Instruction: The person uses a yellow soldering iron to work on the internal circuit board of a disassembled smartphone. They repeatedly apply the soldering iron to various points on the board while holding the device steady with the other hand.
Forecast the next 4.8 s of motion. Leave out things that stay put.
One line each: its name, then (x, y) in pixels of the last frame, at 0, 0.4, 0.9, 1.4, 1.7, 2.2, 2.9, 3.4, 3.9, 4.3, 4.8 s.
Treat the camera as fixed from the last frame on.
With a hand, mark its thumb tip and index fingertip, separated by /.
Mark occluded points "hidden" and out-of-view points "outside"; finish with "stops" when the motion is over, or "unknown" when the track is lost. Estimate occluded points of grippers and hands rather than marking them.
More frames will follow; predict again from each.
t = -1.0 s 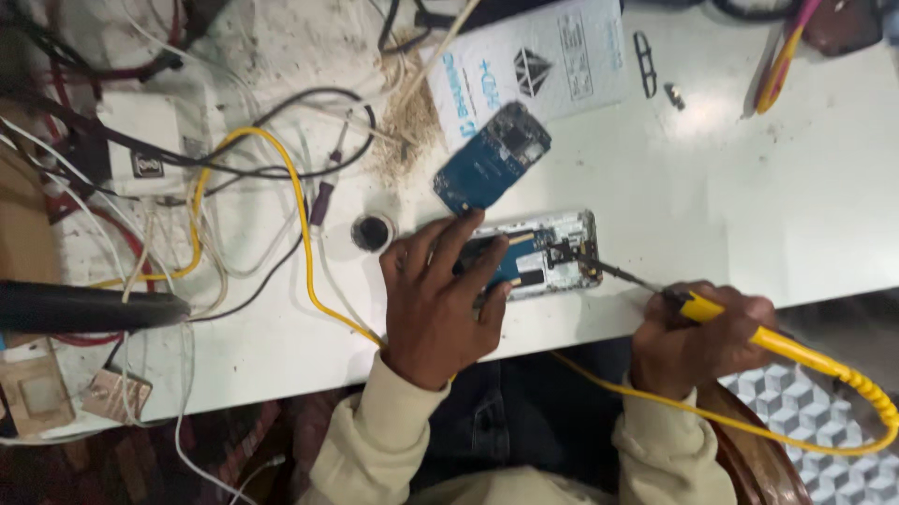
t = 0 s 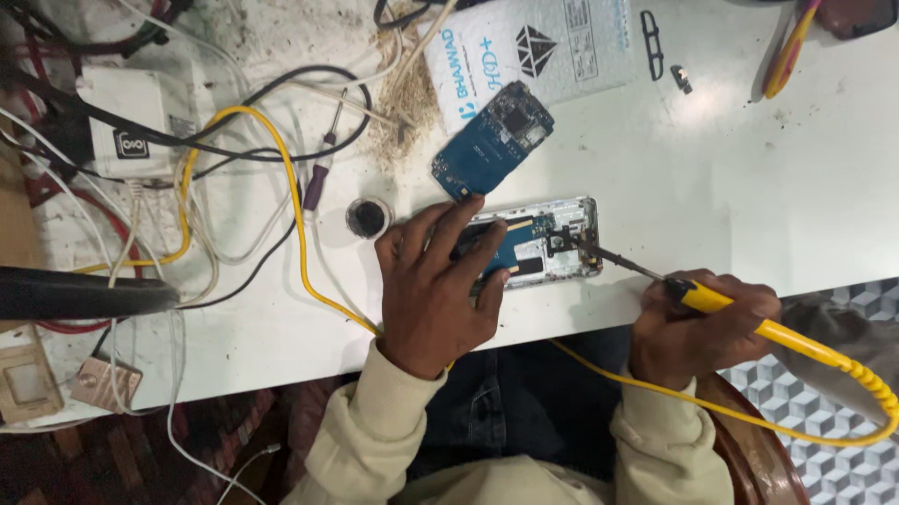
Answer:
yellow soldering iron: (708, 300) (703, 297) (703, 298) (701, 298) (700, 297) (696, 295) (701, 294) (703, 296) (706, 291) (708, 283) (707, 282)
right hand: (732, 282)/(707, 294) (691, 276)/(744, 276) (754, 293)/(716, 295) (695, 283)/(767, 294) (694, 284)/(748, 283) (755, 285)/(707, 292) (732, 281)/(710, 286) (688, 284)/(759, 302) (692, 278)/(759, 283) (750, 265)/(698, 286) (753, 263)/(701, 279)

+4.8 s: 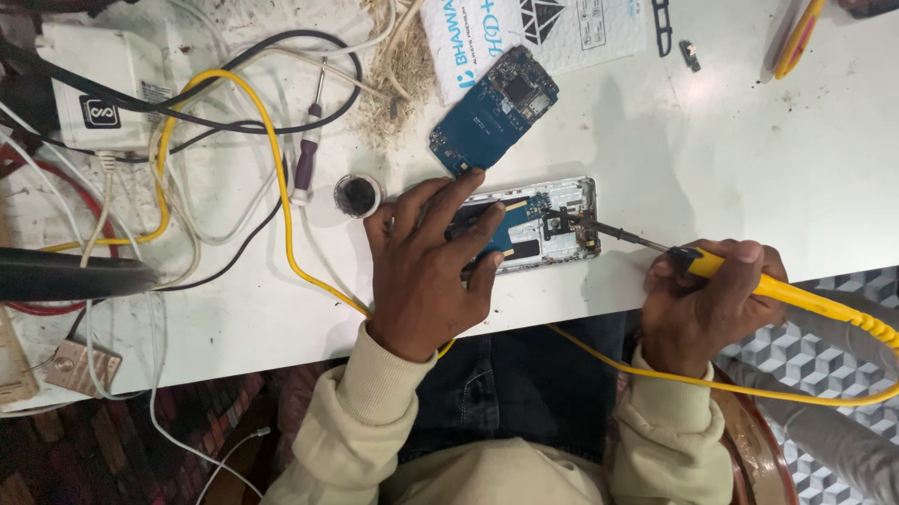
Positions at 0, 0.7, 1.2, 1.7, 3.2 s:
yellow soldering iron: (708, 265) (718, 274) (728, 274) (711, 277) (558, 282)
narrow blue circuit board: (493, 227) (491, 230) (488, 238) (490, 236) (474, 235)
left hand: (494, 260)/(498, 213) (492, 258)/(493, 212) (477, 257)/(496, 253) (479, 255)/(495, 251) (561, 366)/(542, 325)
right hand: (757, 246)/(702, 263) (780, 273)/(716, 265) (801, 274)/(732, 265) (737, 259)/(713, 265) (536, 296)/(537, 274)

